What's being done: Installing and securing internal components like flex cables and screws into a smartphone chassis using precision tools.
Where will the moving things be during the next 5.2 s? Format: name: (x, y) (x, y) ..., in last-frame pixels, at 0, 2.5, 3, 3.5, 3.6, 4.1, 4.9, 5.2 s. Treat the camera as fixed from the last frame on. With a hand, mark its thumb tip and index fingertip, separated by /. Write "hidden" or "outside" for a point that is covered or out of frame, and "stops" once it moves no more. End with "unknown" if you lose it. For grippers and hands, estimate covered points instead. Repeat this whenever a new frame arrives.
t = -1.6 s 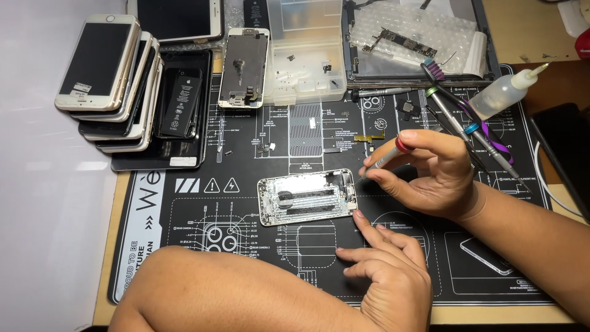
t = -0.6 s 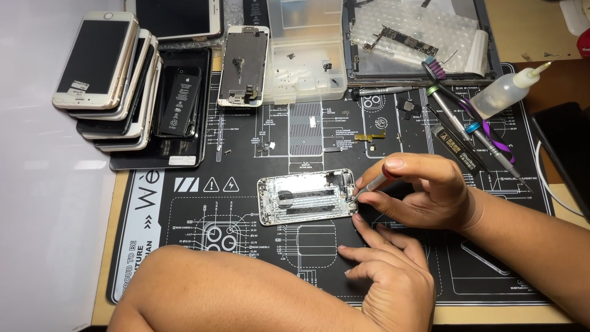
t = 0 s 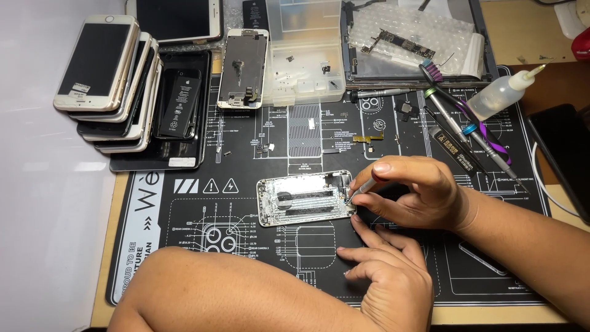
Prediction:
silver precision screwdriver with red cap: (365, 187) hidden (356, 192) (373, 175) (392, 161) (440, 79) (461, 108) (462, 109)
right hand: (360, 203)/(381, 172) (383, 231)/(364, 197) (359, 205)/(367, 180) (370, 191)/(396, 152) (387, 174)/(425, 138) (431, 90)/(475, 28) (455, 107)/(469, 91) (458, 109)/(469, 92)

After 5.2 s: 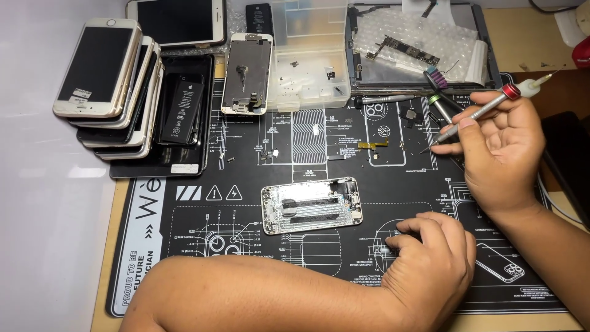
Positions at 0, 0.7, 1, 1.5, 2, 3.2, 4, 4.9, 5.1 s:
silver precision screwdriver with red cap: (470, 118) (459, 156) (456, 158) (473, 143) (537, 129) (499, 109) (479, 115) (481, 114) (483, 112)
right hand: (466, 118)/(477, 102) (436, 154)/(433, 153) (436, 154)/(431, 151) (450, 139)/(436, 148) (508, 113)/(526, 106) (482, 108)/(547, 68) (462, 115)/(517, 73) (464, 114)/(519, 74) (469, 111)/(523, 74)

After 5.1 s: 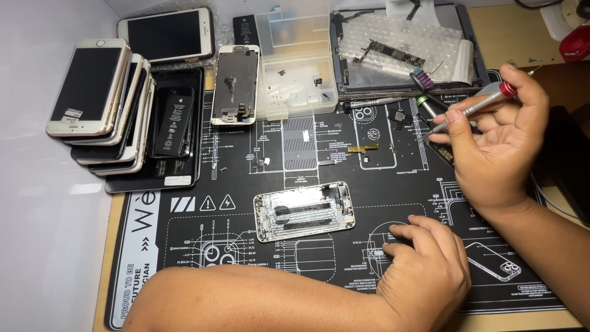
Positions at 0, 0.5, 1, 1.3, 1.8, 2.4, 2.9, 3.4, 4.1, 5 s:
silver precision screwdriver with red cap: (467, 113) (470, 113) (472, 116) (471, 115) (460, 124) (436, 133) (437, 134) (429, 132) (433, 130) (450, 156)
right hand: (454, 112)/(502, 73) (458, 111)/(505, 70) (458, 110)/(502, 71) (458, 111)/(501, 72) (455, 120)/(491, 74) (421, 136)/(448, 86) (421, 138)/(452, 88) (426, 131)/(445, 85) (428, 129)/(446, 83) (438, 163)/(486, 127)

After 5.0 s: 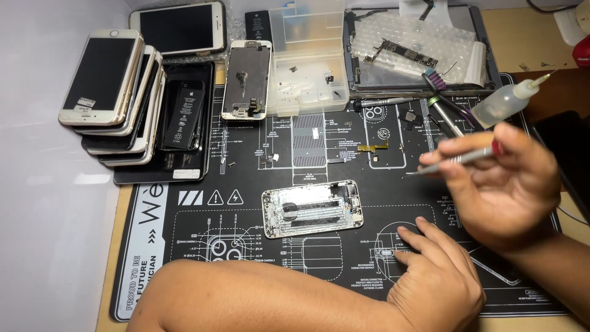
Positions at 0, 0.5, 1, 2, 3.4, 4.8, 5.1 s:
silver precision screwdriver with red cap: (461, 159) (394, 192) (387, 200) (371, 206) (371, 202) (381, 192) (382, 180)
left hand: (449, 255)/(439, 229) (454, 261)/(440, 244) (445, 257)/(433, 244) (417, 258)/(402, 244) (409, 257)/(389, 239) (407, 255)/(392, 245) (400, 255)/(387, 241)
right hand: (448, 165)/(500, 129) (385, 203)/(413, 175) (381, 208)/(403, 181) (375, 219)/(383, 196) (371, 209)/(378, 190) (378, 202)/(399, 173) (380, 189)/(404, 154)

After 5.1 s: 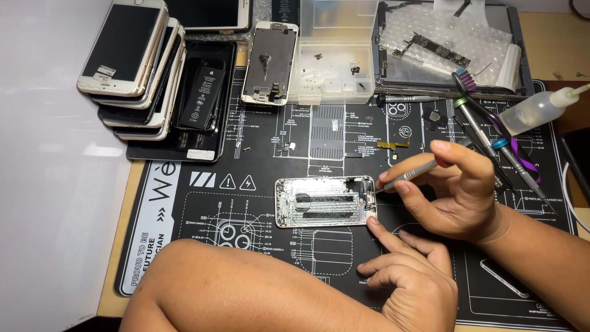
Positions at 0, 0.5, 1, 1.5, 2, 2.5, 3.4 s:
silver precision screwdriver with red cap: (408, 175) (405, 174) (400, 179) (395, 185) (388, 187) (391, 187) (392, 183)
left hand: (413, 255)/(401, 240) (413, 253)/(402, 239) (414, 244)/(393, 229) (383, 232)/(389, 213) (386, 240)/(379, 211) (379, 237)/(376, 211) (379, 230)/(378, 212)
right hand: (402, 185)/(438, 150) (398, 186)/(426, 146) (393, 194)/(418, 161) (394, 199)/(409, 169) (394, 194)/(404, 173) (391, 198)/(408, 176) (390, 192)/(411, 169)

